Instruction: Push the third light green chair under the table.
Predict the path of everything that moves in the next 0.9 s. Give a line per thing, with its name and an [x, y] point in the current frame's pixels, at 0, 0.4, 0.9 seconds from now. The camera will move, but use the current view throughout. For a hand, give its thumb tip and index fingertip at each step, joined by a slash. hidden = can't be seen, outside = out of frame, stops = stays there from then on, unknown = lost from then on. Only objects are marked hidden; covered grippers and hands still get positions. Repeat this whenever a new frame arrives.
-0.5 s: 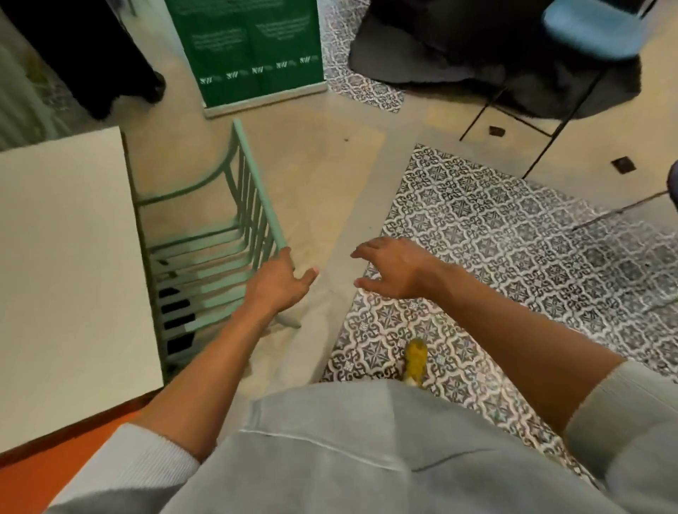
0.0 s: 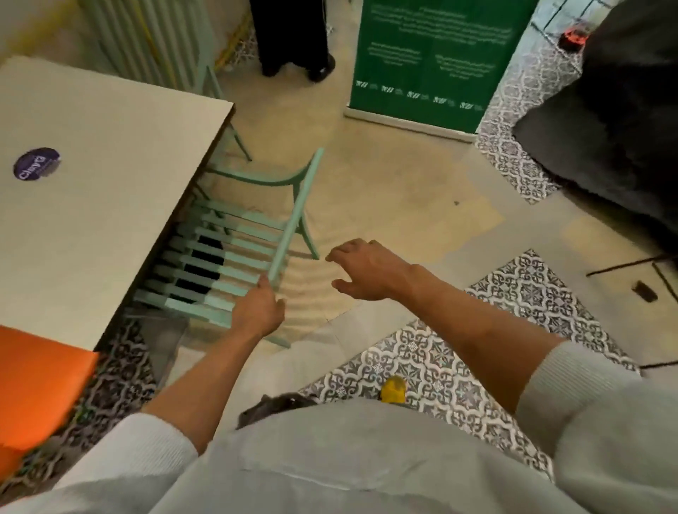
light green slatted armchair: [242, 249] [255, 234] [244, 227]
left hand: [279, 299]/[262, 280] [259, 296]/[260, 285] [264, 301]/[257, 287]
right hand: [336, 280]/[334, 254] [321, 221]/[309, 196] [305, 203]/[300, 194]

